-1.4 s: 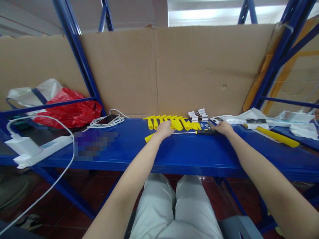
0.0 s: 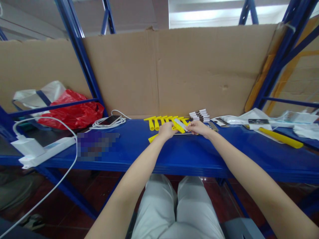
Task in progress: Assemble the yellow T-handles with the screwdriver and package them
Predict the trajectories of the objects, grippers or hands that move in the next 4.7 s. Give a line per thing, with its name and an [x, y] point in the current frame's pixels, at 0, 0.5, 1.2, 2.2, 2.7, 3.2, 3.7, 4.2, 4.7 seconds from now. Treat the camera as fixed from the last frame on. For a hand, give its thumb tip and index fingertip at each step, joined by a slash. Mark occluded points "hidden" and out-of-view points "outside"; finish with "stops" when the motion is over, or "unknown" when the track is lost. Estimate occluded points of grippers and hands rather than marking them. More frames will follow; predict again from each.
left hand: [177, 130]/[174, 127] [177, 129]/[175, 127] [178, 129]/[177, 123] [179, 130]/[183, 125] stops
right hand: [183, 128]/[188, 130] [182, 128]/[187, 130] [183, 130]/[186, 130] [182, 128]/[186, 130] [183, 127]/[187, 128] [183, 128]/[188, 130] [195, 123]/[193, 125] [200, 128]/[202, 124] [200, 127]/[201, 125]

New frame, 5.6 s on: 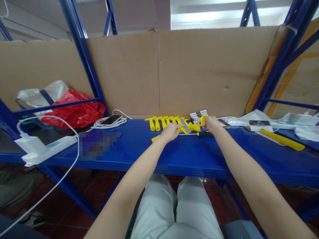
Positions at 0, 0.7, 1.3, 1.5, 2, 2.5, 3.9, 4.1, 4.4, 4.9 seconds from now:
flat metal blade: [185, 126] [185, 124] [184, 124] [185, 124] [191, 129] [191, 128] [185, 127] [185, 127] [184, 126] hidden
yellow plastic clamp plate: [203, 120] [188, 120] [187, 122] [188, 121] [192, 116] [193, 115] [192, 117] [191, 116] [186, 121] [182, 124]
left hand: [180, 131]/[183, 125] [179, 129]/[184, 123] [178, 129]/[184, 125] [179, 129]/[185, 125] [185, 131]/[190, 128] [184, 130]/[191, 127] [180, 131]/[183, 125] [179, 131]/[183, 123] [180, 131]/[180, 119] [180, 131]/[179, 119]
right hand: [202, 116]/[200, 116] [184, 128]/[187, 127] [183, 131]/[187, 129] [183, 128]/[187, 127] [184, 121]/[192, 122] [185, 121]/[192, 122] [189, 120]/[194, 120] [188, 118]/[193, 120] [184, 121]/[189, 123] [183, 125]/[186, 126]

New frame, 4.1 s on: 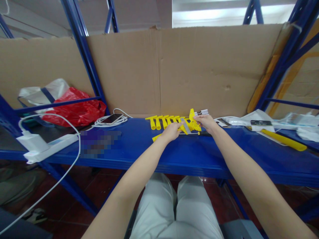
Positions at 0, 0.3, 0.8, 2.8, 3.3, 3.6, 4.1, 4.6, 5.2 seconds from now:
yellow plastic clamp plate: [192, 116] [187, 120] [183, 123] [187, 131] stops
left hand: [180, 130]/[184, 122] [180, 130]/[180, 118] [181, 130]/[180, 118] [182, 134]/[185, 131] [183, 135]/[186, 131] [183, 135]/[186, 132] [183, 135]/[186, 132] stops
right hand: [189, 117]/[194, 119] [185, 120]/[190, 122] [184, 124]/[186, 125] [205, 127]/[204, 127] [205, 128]/[204, 126] [206, 129]/[205, 127] [190, 124]/[190, 124] [189, 127]/[187, 128] [187, 125]/[186, 125]

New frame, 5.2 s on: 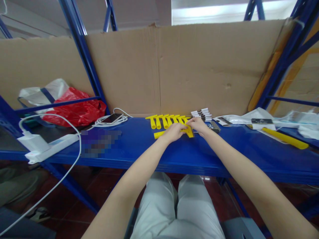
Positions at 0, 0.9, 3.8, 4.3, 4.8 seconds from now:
yellow plastic clamp plate: [189, 131] [185, 126] [180, 119] stops
left hand: [184, 132]/[187, 129] [181, 127]/[183, 121] [179, 131]/[181, 126] stops

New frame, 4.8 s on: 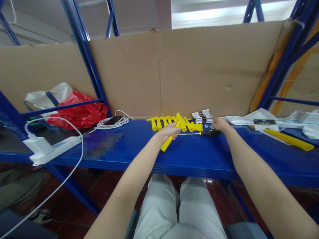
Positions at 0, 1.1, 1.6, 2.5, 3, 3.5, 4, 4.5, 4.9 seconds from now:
yellow plastic clamp plate: [181, 121] [183, 120] [180, 119] [173, 118] stops
black and yellow screwdriver: [201, 133] [201, 133] [201, 133] [201, 134] [212, 123] [218, 118] stops
left hand: [180, 132]/[180, 127] [183, 131]/[184, 127] [182, 130]/[180, 125] [177, 127]/[175, 123] [175, 127]/[173, 123] [174, 129]/[172, 124] [176, 130]/[173, 125] stops

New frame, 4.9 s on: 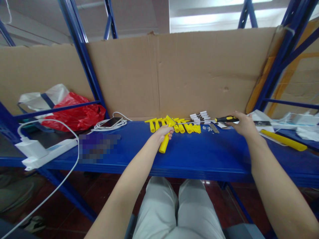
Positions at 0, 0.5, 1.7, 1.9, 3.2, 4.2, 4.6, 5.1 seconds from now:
black and yellow screwdriver: [216, 120] [216, 120] [213, 118] [213, 118] [212, 118] [212, 118] [210, 114] [210, 117]
right hand: [226, 119]/[226, 117] [225, 118]/[226, 117] [227, 111]/[231, 113] unknown

